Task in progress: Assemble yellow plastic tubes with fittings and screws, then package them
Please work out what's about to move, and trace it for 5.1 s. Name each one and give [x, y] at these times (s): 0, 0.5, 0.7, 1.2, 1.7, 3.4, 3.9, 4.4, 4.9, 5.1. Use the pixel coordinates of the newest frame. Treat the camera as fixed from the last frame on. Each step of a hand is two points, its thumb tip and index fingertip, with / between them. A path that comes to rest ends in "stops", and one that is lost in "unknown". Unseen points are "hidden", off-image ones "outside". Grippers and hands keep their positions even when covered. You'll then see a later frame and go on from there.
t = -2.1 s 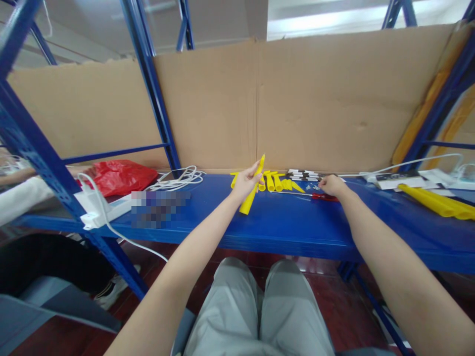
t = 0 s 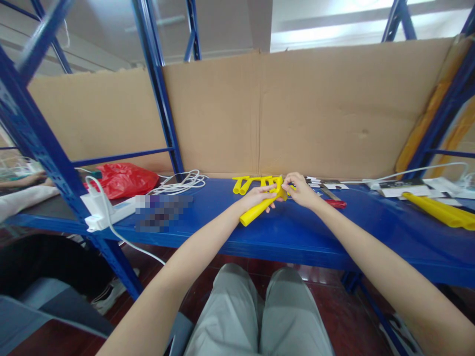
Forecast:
yellow plastic tube with fitting: [260, 207] [261, 207] [261, 206] [260, 208] [260, 207] [250, 198] [252, 201] stops
red-handled screwdriver: [330, 203] [330, 203] [330, 203] [330, 203] [330, 203] [317, 203] [319, 197] [316, 191] stops
left hand: [277, 195]/[278, 185] [277, 196]/[278, 185] [276, 194]/[277, 183] [277, 196]/[279, 184] [277, 196]/[282, 186] [258, 181]/[252, 173] [263, 185]/[259, 175] [267, 188]/[263, 178] stops
right hand: [282, 184]/[285, 187] [281, 184]/[285, 187] [281, 184]/[287, 187] [281, 184]/[286, 188] [280, 184]/[286, 186] [318, 207]/[323, 204] [319, 202]/[321, 198] [313, 198]/[316, 195] stops

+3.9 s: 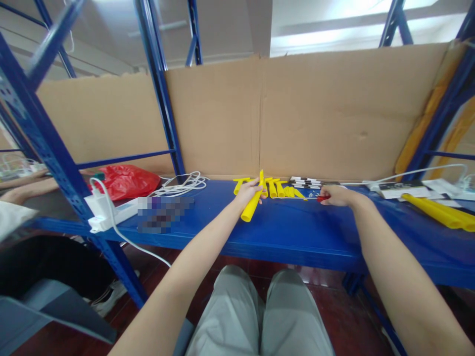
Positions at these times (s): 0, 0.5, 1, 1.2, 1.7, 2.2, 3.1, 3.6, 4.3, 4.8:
red-handled screwdriver: [319, 198] [315, 193] [315, 193] [315, 193] [315, 192] [314, 192] [311, 189] [301, 194] stops
left hand: [263, 186]/[259, 176] [267, 190]/[264, 180] [266, 191]/[266, 181] [264, 190]/[265, 180] [263, 189]/[264, 181] [264, 189]/[265, 180] [262, 187]/[261, 177] [258, 187]/[260, 180] [254, 192]/[252, 182] [253, 192]/[253, 182]
right hand: [320, 203]/[321, 200] [313, 199]/[316, 196] [312, 199]/[315, 196] [312, 199]/[316, 196] [314, 197]/[317, 194] [313, 197]/[317, 194] [311, 194]/[315, 190] [305, 199]/[308, 194] [301, 195]/[303, 197] [299, 196]/[303, 194]

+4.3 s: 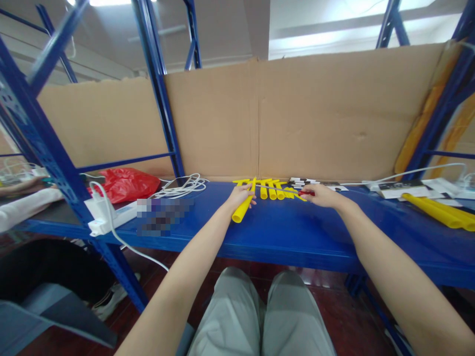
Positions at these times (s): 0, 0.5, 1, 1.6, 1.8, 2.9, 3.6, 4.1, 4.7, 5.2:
right hand: [301, 196]/[303, 198] [299, 197]/[303, 196] [297, 197]/[300, 195] [295, 197]/[298, 196] [297, 197]/[299, 194] [297, 195]/[298, 196] [297, 194]/[299, 195] [298, 196]/[299, 194] stops

